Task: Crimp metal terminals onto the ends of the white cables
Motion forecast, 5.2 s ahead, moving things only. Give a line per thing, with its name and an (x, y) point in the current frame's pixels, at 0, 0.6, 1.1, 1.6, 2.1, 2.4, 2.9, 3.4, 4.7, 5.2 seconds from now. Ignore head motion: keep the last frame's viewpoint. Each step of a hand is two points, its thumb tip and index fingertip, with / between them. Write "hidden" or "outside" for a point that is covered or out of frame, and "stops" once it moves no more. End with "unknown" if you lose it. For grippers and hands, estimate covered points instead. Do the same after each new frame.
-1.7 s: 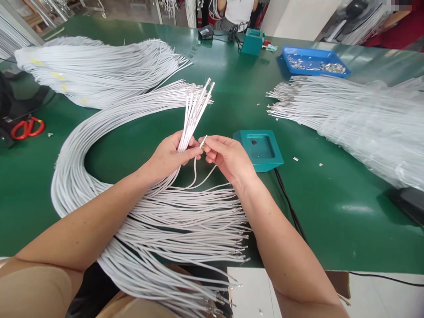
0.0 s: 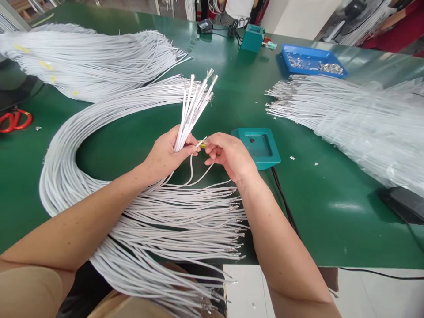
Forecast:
left hand: (196, 148)/(194, 145) (202, 150)/(204, 134) (200, 151)/(198, 138) (198, 153)/(198, 141) (196, 152)/(195, 139) (196, 146)/(195, 140) (198, 146)/(194, 143) (204, 152)/(191, 149) (205, 155)/(198, 150) (202, 150)/(200, 131)
right hand: (206, 138)/(206, 143) (203, 139)/(200, 146) (218, 144)/(212, 144) (219, 142)/(213, 144) (230, 136)/(230, 126) (187, 167)/(186, 168) (181, 180)/(192, 172) (193, 137)/(200, 149) (204, 127)/(201, 146) (201, 136)/(199, 139)

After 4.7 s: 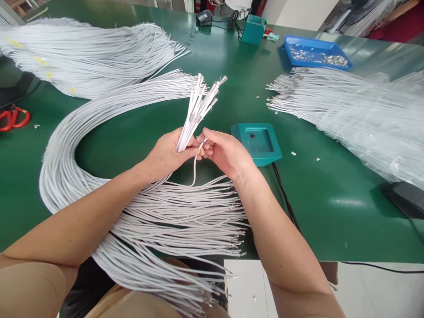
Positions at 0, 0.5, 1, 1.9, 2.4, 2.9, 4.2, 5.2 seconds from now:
bunch of white cables: (184, 141) (181, 139) (179, 138) (183, 138) (184, 138) (176, 134) (183, 139) (182, 140)
single white cable: (195, 160) (194, 156) (189, 158) (193, 157) (191, 158) (187, 152) hidden hidden
left hand: (204, 151)/(197, 146) (201, 146)/(200, 127) (199, 145)/(201, 136) (196, 148)/(196, 137) (195, 149)/(196, 138) (194, 142)/(191, 131) (199, 147)/(199, 137) (199, 148)/(198, 138)
right hand: (203, 122)/(200, 141) (199, 131)/(198, 135) (203, 136)/(200, 146) (218, 139)/(213, 138) (227, 134)/(228, 119) (199, 146)/(197, 150) (202, 137)/(200, 141) (206, 141)/(203, 144)

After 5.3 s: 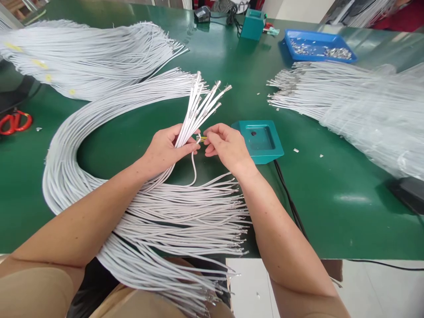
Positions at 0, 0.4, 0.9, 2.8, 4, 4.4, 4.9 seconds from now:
left hand: (199, 146)/(198, 135) (199, 148)/(198, 139) (198, 146)/(194, 139) (197, 143)/(193, 137) (203, 148)/(187, 143) stops
right hand: (206, 134)/(202, 137) (203, 137)/(200, 144) (218, 138)/(212, 136) (195, 143)/(201, 153) (195, 136)/(202, 143) (194, 133)/(199, 137) (199, 133)/(203, 141)

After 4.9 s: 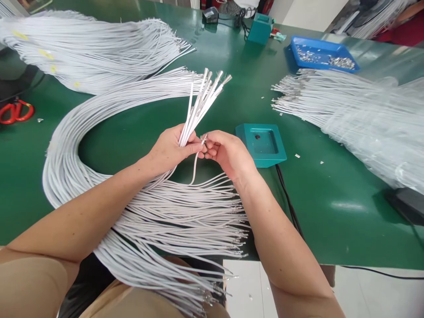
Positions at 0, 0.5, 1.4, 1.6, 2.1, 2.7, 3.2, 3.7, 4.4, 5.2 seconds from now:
left hand: (205, 148)/(194, 144) (203, 148)/(191, 144) (206, 147)/(206, 134) (205, 146)/(205, 136) (206, 146)/(205, 135) (205, 145)/(203, 133) (205, 147)/(204, 139) (202, 143)/(203, 135) (203, 141)/(200, 134) (202, 144)/(199, 136)
right hand: (205, 134)/(209, 142) (209, 124)/(208, 143) (206, 134)/(204, 136) (206, 133)/(205, 137) (206, 133)/(205, 138) (212, 134)/(208, 136) (203, 132)/(203, 145) (204, 139)/(203, 148) (224, 140)/(216, 138) (234, 132)/(236, 120)

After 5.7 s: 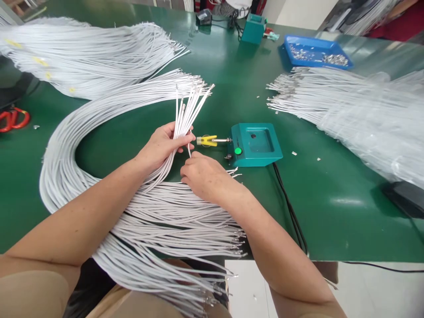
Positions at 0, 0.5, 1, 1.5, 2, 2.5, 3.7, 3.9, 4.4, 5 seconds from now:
bunch of white cables: (179, 135) (179, 129) (189, 141) (183, 141) (181, 138) (183, 143) (183, 142) (181, 140) (182, 139) (186, 139)
single white cable: (189, 152) (191, 151) (211, 174) stops
single white cable: hidden hidden (201, 142) (194, 159) (192, 155) (194, 160) stops
left hand: (196, 138)/(193, 130) (194, 131)/(190, 134) (201, 151)/(197, 148) (202, 151)/(193, 147) (201, 147)/(191, 144) (205, 151)/(196, 146) (201, 147)/(206, 133) (201, 145)/(204, 132) (198, 146)/(197, 133) (198, 149)/(198, 136)
right hand: (185, 176)/(187, 185) (188, 190)/(187, 193) (211, 125)/(212, 133) (195, 130)/(203, 136) (201, 132)/(198, 133) (205, 119)/(203, 143) (202, 139)/(203, 143) (204, 127)/(200, 134) (214, 137)/(209, 133) (220, 139)/(214, 140)

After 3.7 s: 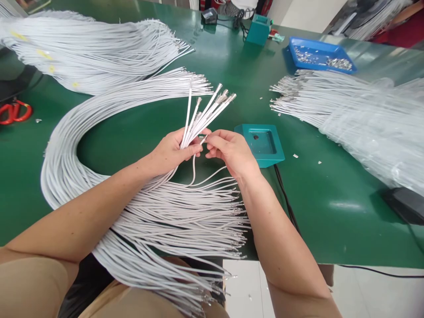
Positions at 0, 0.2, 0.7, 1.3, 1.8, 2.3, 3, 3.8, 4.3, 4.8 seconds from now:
single white cable: (194, 158) (193, 157) (193, 157) (196, 158) (191, 156) (220, 162) hidden hidden hidden hidden
left hand: (204, 147)/(209, 133) (203, 145)/(207, 131) (200, 146)/(200, 132) (200, 148)/(200, 136) (197, 145)/(197, 132) (198, 136)/(198, 137) (208, 151)/(201, 146) (207, 148)/(196, 145) (208, 152)/(199, 147) (208, 149)/(198, 141)
right hand: (204, 138)/(206, 142) (208, 126)/(203, 133) (216, 137)/(211, 132) (222, 139)/(216, 140) (232, 132)/(233, 121) (189, 187)/(191, 191) (199, 133)/(202, 142) (207, 129)/(208, 137) (215, 122)/(205, 142) (208, 129)/(204, 132)

